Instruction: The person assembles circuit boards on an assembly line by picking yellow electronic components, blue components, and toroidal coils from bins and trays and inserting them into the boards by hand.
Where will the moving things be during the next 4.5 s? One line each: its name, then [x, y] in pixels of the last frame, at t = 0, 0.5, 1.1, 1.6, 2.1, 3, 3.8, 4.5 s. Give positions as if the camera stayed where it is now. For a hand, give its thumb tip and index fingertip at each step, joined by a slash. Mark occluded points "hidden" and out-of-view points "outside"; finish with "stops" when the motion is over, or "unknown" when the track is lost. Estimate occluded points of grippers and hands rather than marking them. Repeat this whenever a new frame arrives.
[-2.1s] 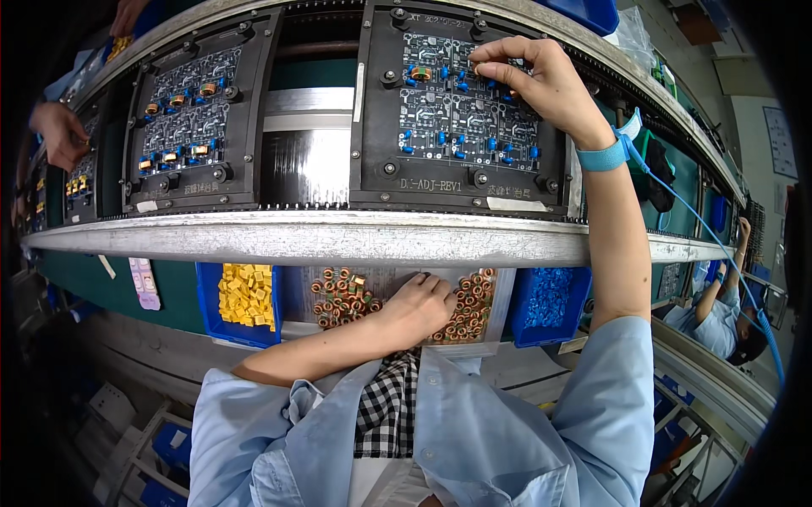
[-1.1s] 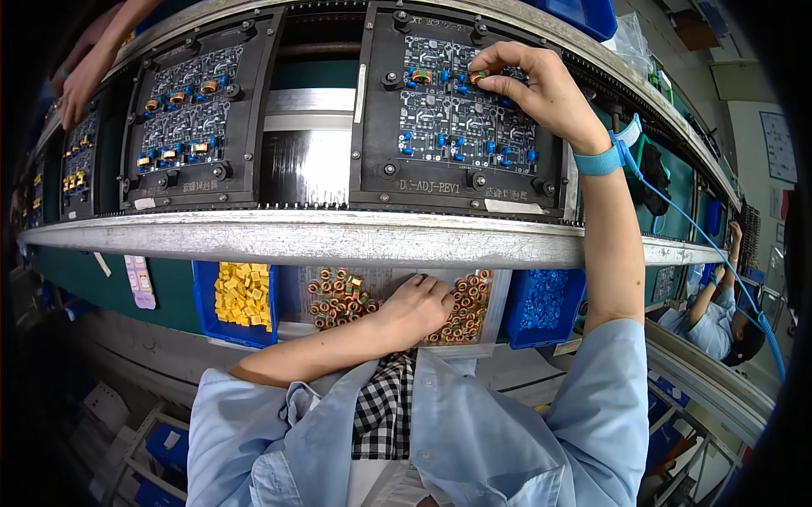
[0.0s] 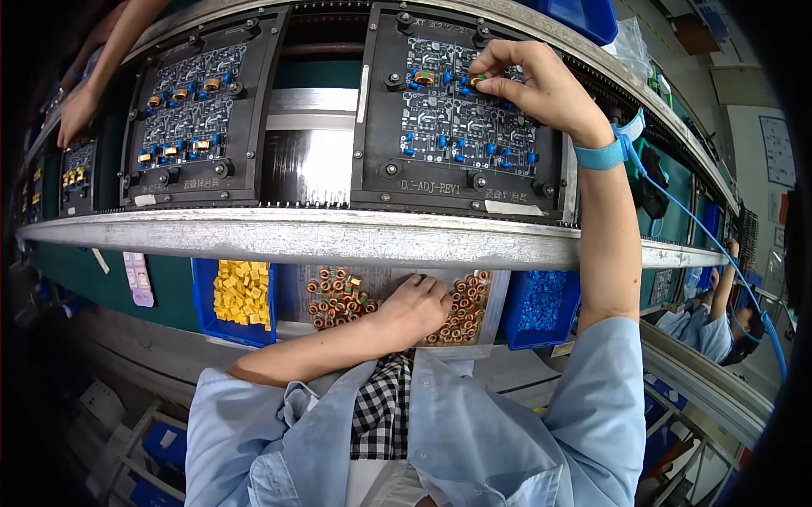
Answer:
left hand: [432, 308]/[438, 299] [431, 309]/[438, 299] [431, 309]/[438, 298] [431, 312]/[440, 301] [409, 300]/[418, 290] [402, 123]/[412, 115] [402, 124]/[412, 115] [404, 128]/[415, 122]
right hand: [485, 83]/[476, 74] [484, 87]/[477, 78] [483, 91]/[476, 80] [478, 91]/[470, 80] [505, 194]/[508, 165] [424, 312]/[424, 310] [422, 315]/[425, 310] unknown

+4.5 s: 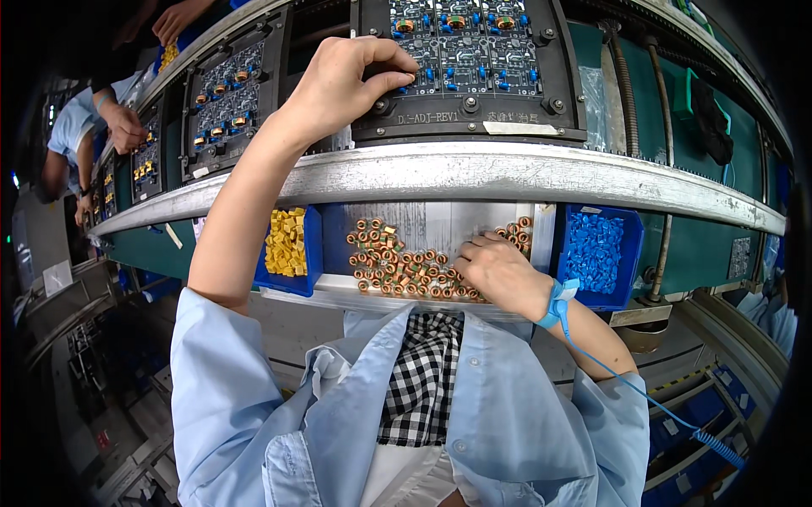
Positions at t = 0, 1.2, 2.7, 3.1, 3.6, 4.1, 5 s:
copper-wound toroidal coil: hidden hidden [531, 64] [515, 66] stops
left hand: [401, 75]/[411, 67] [406, 76]/[412, 66] [416, 95]/[419, 80] [395, 252]/[398, 230] [398, 247]/[399, 232] stops

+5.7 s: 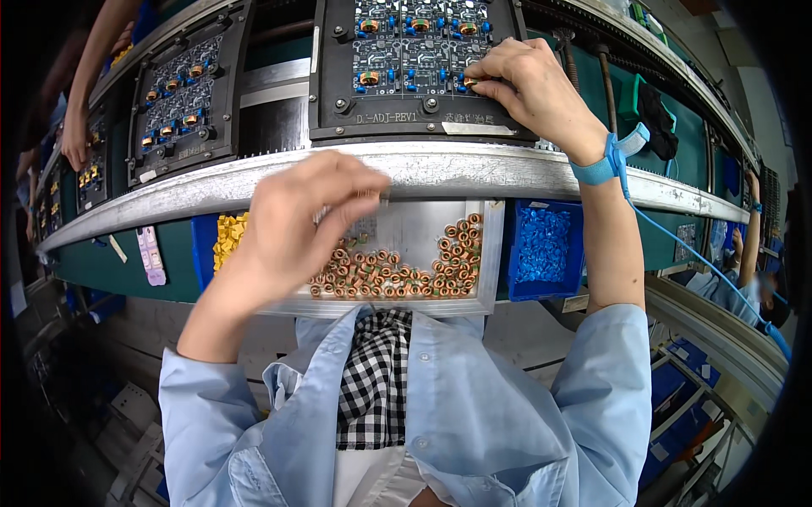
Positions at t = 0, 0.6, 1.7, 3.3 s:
copper-wound toroidal coil: [383, 193] [427, 69] hidden hidden
left hand: [369, 200]/[381, 182] [429, 71]/[438, 63] [405, 65]/[410, 62] [414, 65]/[423, 63]
right hand: [479, 79]/[479, 73] [525, 88]/[524, 80] [519, 86]/[520, 82] [517, 84]/[519, 82]

